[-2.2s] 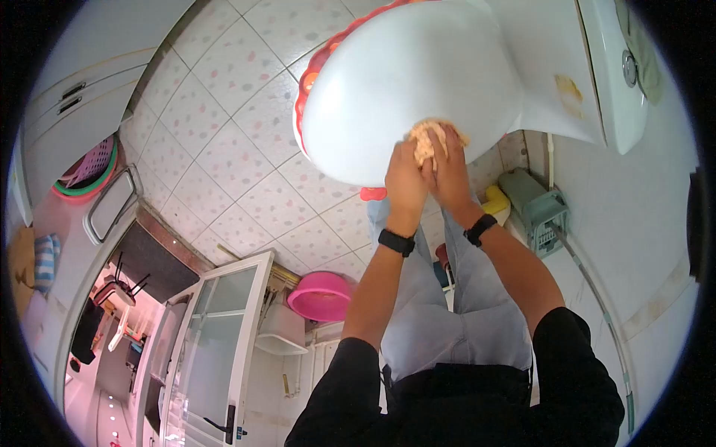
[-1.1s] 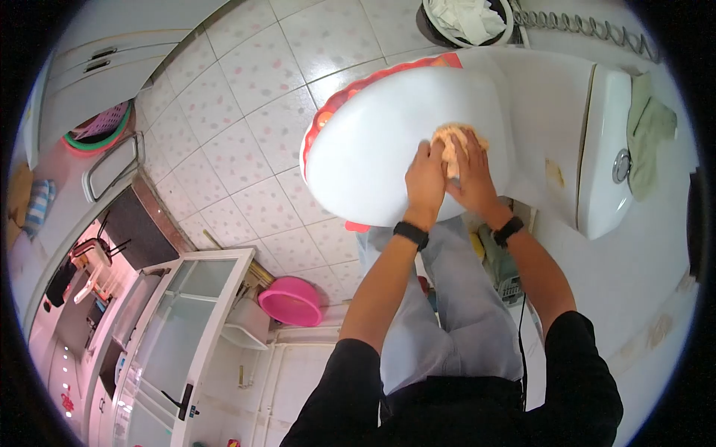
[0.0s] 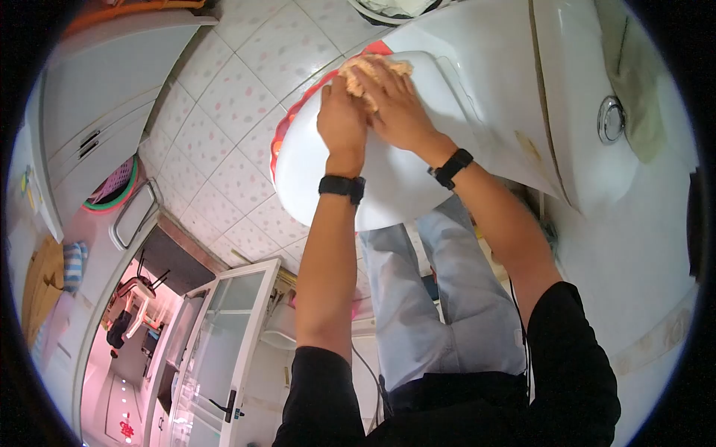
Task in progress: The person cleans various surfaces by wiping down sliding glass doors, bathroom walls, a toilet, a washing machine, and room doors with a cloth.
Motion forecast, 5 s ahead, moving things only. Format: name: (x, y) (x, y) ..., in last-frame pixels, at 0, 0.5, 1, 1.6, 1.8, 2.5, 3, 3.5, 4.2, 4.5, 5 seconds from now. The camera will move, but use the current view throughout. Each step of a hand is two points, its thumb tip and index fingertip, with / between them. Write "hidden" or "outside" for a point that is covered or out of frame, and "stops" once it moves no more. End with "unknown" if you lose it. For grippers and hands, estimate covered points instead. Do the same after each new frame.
orange cleaning cloth: (371, 78) (469, 146) (454, 148) (378, 201) (336, 185) (419, 177) (310, 172) (484, 199) (605, 148) (619, 194) (602, 69)
left hand: (355, 95)/(350, 82) (457, 161)/(457, 146) (438, 172)/(433, 157) (373, 227)/(367, 220) (337, 208)/(332, 207) (404, 205)/(402, 190) (311, 200)/(301, 186) (467, 220)/(470, 196) (592, 187)/(590, 165) (601, 215)/(603, 197) (592, 95)/(581, 72)
right hand: (370, 109)/(356, 70) (463, 169)/(472, 138) (446, 174)/(445, 143) (382, 226)/(367, 205) (343, 210)/(323, 188) (410, 205)/(404, 174) (315, 202)/(298, 182) (478, 221)/(482, 196) (581, 172)/(611, 136) (596, 207)/(624, 184) (580, 87)/(603, 52)

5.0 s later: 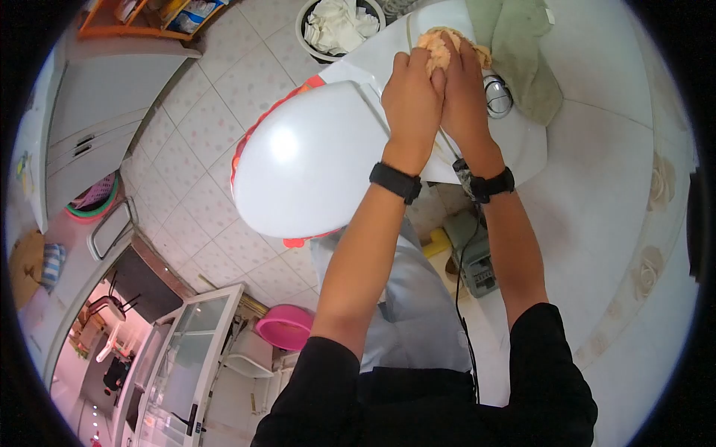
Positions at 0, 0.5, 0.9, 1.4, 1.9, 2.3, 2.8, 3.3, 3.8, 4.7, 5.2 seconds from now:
orange cleaning cloth: (447, 50) (418, 152) (279, 210) (250, 223) (246, 241) (327, 272) (558, 242) (640, 137) (577, 223) (159, 358) (23, 215)
white toilet lid: (313, 162) (313, 162) (313, 162) (318, 160) (308, 171) (322, 173) (413, 96) (447, 73) (426, 110) stops
left hand: (439, 73)/(427, 59) (410, 176)/(404, 171) (285, 230)/(274, 224) (262, 231)/(241, 222) (238, 258)/(231, 248) (272, 292)/(278, 291) (564, 252)/(548, 247) (582, 179)/(553, 136) (557, 267)/(555, 232) (169, 363)/(164, 327) (32, 216)/(32, 193)
right hand: (435, 71)/(446, 37) (411, 175)/(408, 148) (286, 227)/(270, 214) (263, 232)/(245, 220) (261, 258)/(238, 240) (339, 297)/(334, 238) (524, 271)/(584, 225) (617, 181)/(652, 116) (547, 236)/(581, 212) (162, 376)/(149, 349) unknown

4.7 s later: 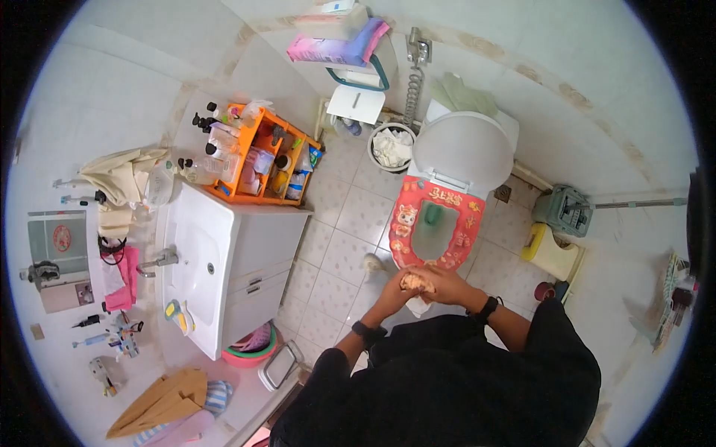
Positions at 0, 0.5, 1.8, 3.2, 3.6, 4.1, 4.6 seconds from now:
orange cleaning cloth: (416, 284) (307, 240) (326, 96) (359, 98) (336, 103) (312, 106) (196, 60)
left hand: (421, 288)/(415, 268) (309, 246)/(314, 230) (324, 104)/(322, 96) (358, 106)/(357, 99) (329, 106)/(329, 105) (307, 103)/(308, 104) (204, 69)/(198, 61)
right hand: (420, 292)/(414, 268) (312, 259)/(307, 227) (330, 108)/(324, 93) (359, 106)/(358, 93) (338, 112)/(334, 97) (314, 111)/(312, 101) (199, 68)/(190, 53)

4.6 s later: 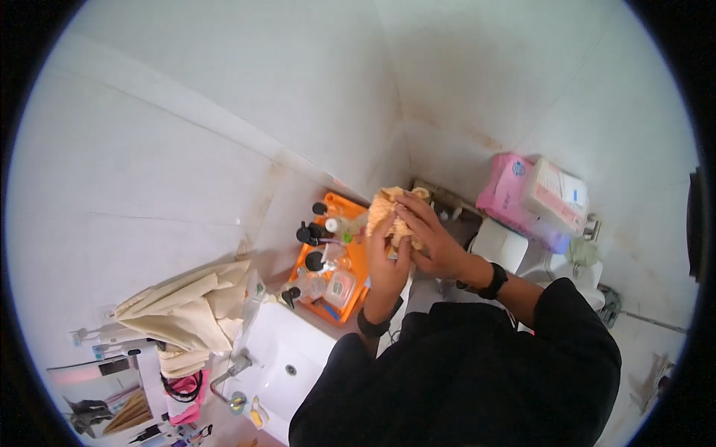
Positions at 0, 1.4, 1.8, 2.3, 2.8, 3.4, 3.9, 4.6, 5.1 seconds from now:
orange cleaning cloth: (393, 215) (351, 158) (356, 123) (277, 161) (245, 158) (256, 156) (219, 139) (307, 179) (455, 239)
left hand: (407, 237)/(390, 212) (383, 185)/(356, 158) (391, 153)/(367, 125) (286, 196)/(265, 172) (243, 173)/(239, 161) (253, 172)/(241, 159) (209, 162)/(200, 143) (293, 186)/(291, 174) (433, 241)/(455, 211)
right hand: (408, 244)/(396, 208) (367, 206)/(358, 177) (363, 181)/(357, 147) (281, 190)/(269, 161) (238, 186)/(219, 151) (252, 187)/(234, 158) (227, 165)/(207, 146) (305, 199)/(297, 179) (458, 244)/(471, 211)

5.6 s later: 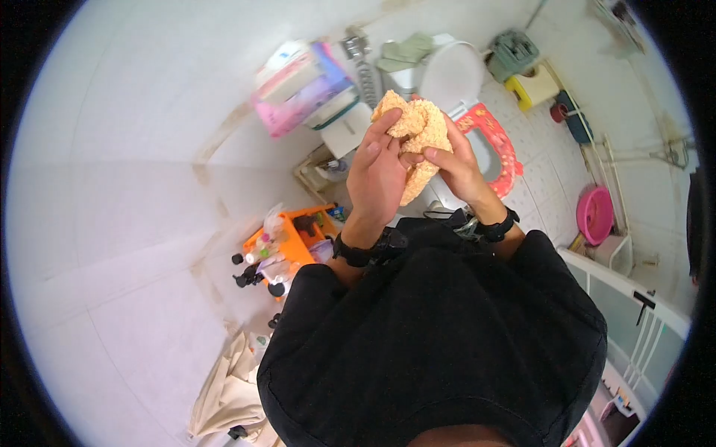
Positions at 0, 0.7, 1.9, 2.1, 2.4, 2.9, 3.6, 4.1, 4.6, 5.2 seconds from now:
orange cleaning cloth: (415, 134) (603, 200) (662, 305) (669, 323) (668, 342) (655, 364) (646, 345) (641, 325) stops
left hand: (372, 146)/(398, 111) (604, 188)/(608, 188) (660, 302)/(662, 301) (662, 318)/(667, 315) (662, 340)/(668, 336) (647, 364)/(654, 358) (639, 346)/(645, 339) (638, 329)/(641, 320) stops
right hand: (424, 148)/(416, 104) (596, 210)/(603, 190) (658, 309)/(666, 305) (666, 325)/(672, 326) unknown

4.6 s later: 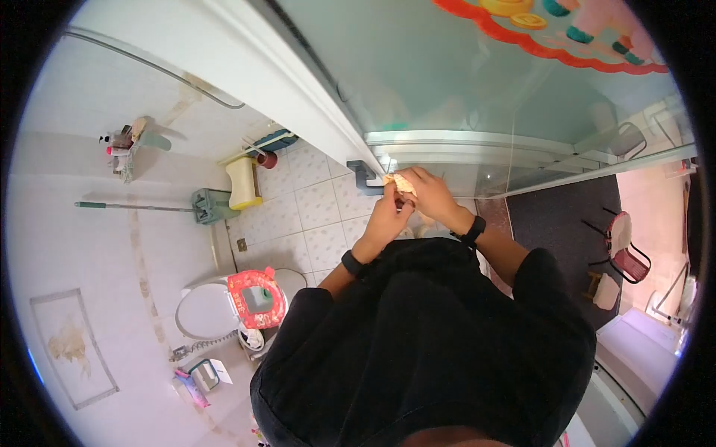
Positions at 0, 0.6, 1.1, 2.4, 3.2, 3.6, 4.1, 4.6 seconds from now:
orange cleaning cloth: (399, 186) (390, 186) (529, 180) (647, 174) (672, 168) (672, 165) (655, 150) (673, 146)
left hand: (410, 200)/(402, 188) (395, 207)/(387, 187) (532, 214)/(526, 173) (641, 182)/(643, 176) (666, 177)/(672, 173) (665, 180)/(669, 169) (656, 165)/(656, 153) (673, 177)/(677, 155)
right hand: (405, 196)/(400, 174) (390, 195)/(392, 178) (532, 192)/(524, 164) (632, 180)/(647, 171) (669, 179)/(680, 159) (676, 179)/(679, 157) (657, 163)/(654, 140) (673, 151)/(673, 142)

